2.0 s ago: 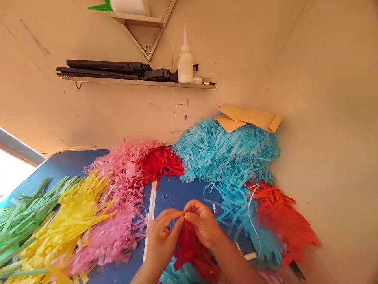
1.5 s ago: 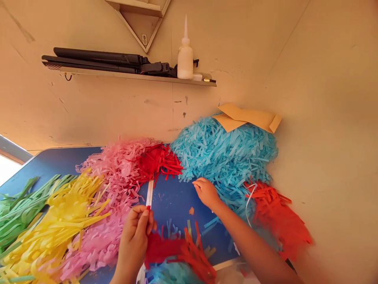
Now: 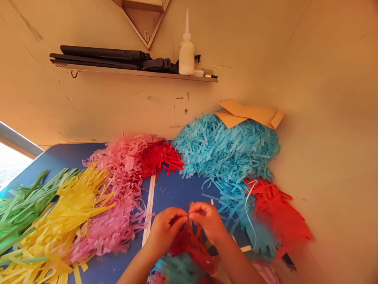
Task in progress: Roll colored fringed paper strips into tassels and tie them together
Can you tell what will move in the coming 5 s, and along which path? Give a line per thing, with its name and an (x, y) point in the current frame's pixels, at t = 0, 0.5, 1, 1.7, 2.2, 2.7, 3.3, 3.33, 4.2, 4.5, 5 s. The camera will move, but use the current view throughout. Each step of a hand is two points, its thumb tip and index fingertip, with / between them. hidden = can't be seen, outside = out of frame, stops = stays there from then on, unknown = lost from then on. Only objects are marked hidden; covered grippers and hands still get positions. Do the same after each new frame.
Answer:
red paper tassel: (190, 241) (191, 241) (193, 242) (194, 241) (197, 242) (193, 234) (196, 240) (198, 244) (180, 244) (181, 246) (192, 255)
white string: (247, 208) (247, 208) (247, 208) (247, 208) (247, 208) (248, 202) (235, 185) (224, 187) (186, 214) (186, 217) (192, 229)
left hand: (185, 216)/(188, 218) (186, 221)/(188, 219) (190, 224)/(193, 220) (188, 219)/(194, 221) (192, 217)/(197, 221) (189, 215)/(185, 215) (197, 218)/(195, 223) (199, 220)/(198, 225) (178, 214)/(177, 213) (180, 215)/(179, 215) (189, 225)/(187, 231)
right hand: (188, 217)/(189, 214) (189, 218)/(188, 219) (190, 223)/(193, 224) (196, 217)/(195, 219) (201, 218)/(199, 220) (254, 183)/(251, 191) (227, 193)/(225, 200) (220, 198)/(218, 204) (192, 216)/(186, 223) (191, 217)/(186, 225) (194, 216)/(194, 226)

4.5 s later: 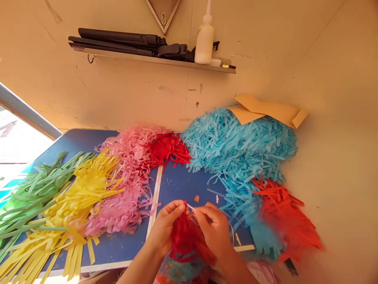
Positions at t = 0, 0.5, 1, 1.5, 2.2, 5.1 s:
red paper tassel: (185, 235) (196, 249) (194, 249) (199, 246) (194, 239) (182, 266)
white string: (192, 209) (197, 221) (206, 226) (196, 212) (198, 220) (213, 209)
left hand: (186, 207)/(184, 207) (194, 217)/(192, 222) (194, 213)/(195, 213) (194, 221)/(192, 222) (187, 209)/(184, 205) (114, 136)/(117, 136)
right hand: (197, 210)/(191, 216) (200, 209)/(200, 218) (214, 208)/(210, 203) (202, 216)/(197, 216) (210, 204)/(209, 210) (209, 209)/(205, 210)

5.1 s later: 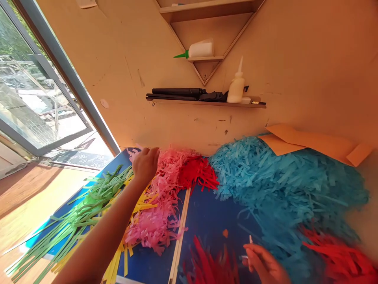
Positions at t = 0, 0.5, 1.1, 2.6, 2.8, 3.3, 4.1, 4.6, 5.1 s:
white string: (249, 246) (267, 274) (268, 278) (266, 280) (264, 278) (257, 266) (225, 249) (220, 265) hidden
pink paper tassel: (135, 156) (211, 275) (210, 278) outside outside (208, 283) (202, 282) outside outside
left hand: (164, 156)/(164, 155) (219, 232)/(214, 235) (215, 238)/(218, 241) (218, 245)/(220, 251) (219, 252)/(217, 257) (219, 245)/(217, 252) (215, 236)/(213, 243) (222, 250)/(220, 256) (226, 259)/(224, 260)
right hand: (245, 244)/(239, 246) (219, 234)/(215, 236) (222, 239)/(217, 243) (221, 249)/(217, 254) (221, 251)/(220, 260) (221, 250)/(219, 259) (216, 247)/(217, 264) (213, 257)/(216, 254) (231, 261)/(222, 248)

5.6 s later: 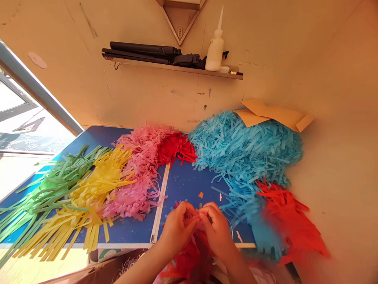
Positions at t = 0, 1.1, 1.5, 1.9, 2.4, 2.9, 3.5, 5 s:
pink paper tassel: (192, 235) (175, 223) stops
left hand: (197, 217)/(195, 217) (200, 249)/(199, 251) (106, 192)/(103, 188) (56, 198)/(63, 204) (110, 189)/(110, 185) (97, 187)/(95, 187) (94, 187)/(92, 190) (91, 183)/(89, 188)

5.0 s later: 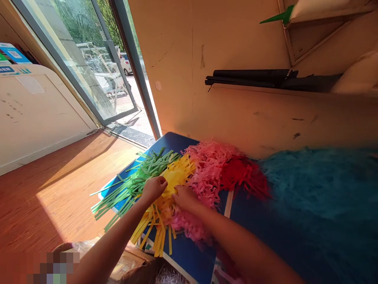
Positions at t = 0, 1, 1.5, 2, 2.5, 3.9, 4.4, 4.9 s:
yellow fringed paper strip: (169, 183) (140, 148) (221, 176) (258, 192) (259, 214) (279, 233) (270, 238) (261, 242)
left hand: (167, 181)/(165, 184) (130, 134)/(127, 134) (223, 172)/(218, 175) (240, 183)/(243, 182) (253, 222)/(262, 222) (266, 253)/(282, 247) unknown
right hand: (174, 195)/(174, 187) (175, 198)/(175, 194) (219, 174)/(221, 160) (272, 193)/(262, 185) (225, 195)/(225, 182) (288, 251)/(283, 254) unknown

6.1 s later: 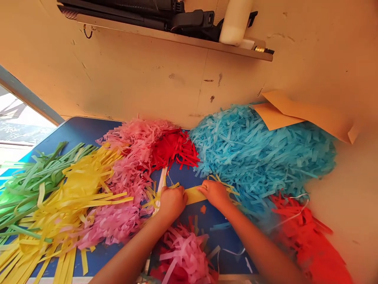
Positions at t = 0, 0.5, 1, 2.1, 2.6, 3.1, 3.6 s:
left hand: (184, 192)/(181, 195) (189, 206)/(190, 199) (182, 196)/(186, 195) (185, 196)/(189, 197) (187, 194)/(187, 197) (182, 192)/(181, 195) (182, 191)/(185, 192)
right hand: (199, 187)/(204, 190) (204, 202)/(196, 195) (204, 193)/(201, 192) (202, 195)/(201, 194) (197, 195)/(197, 193) (205, 191)/(207, 194) (202, 189)/(202, 189)

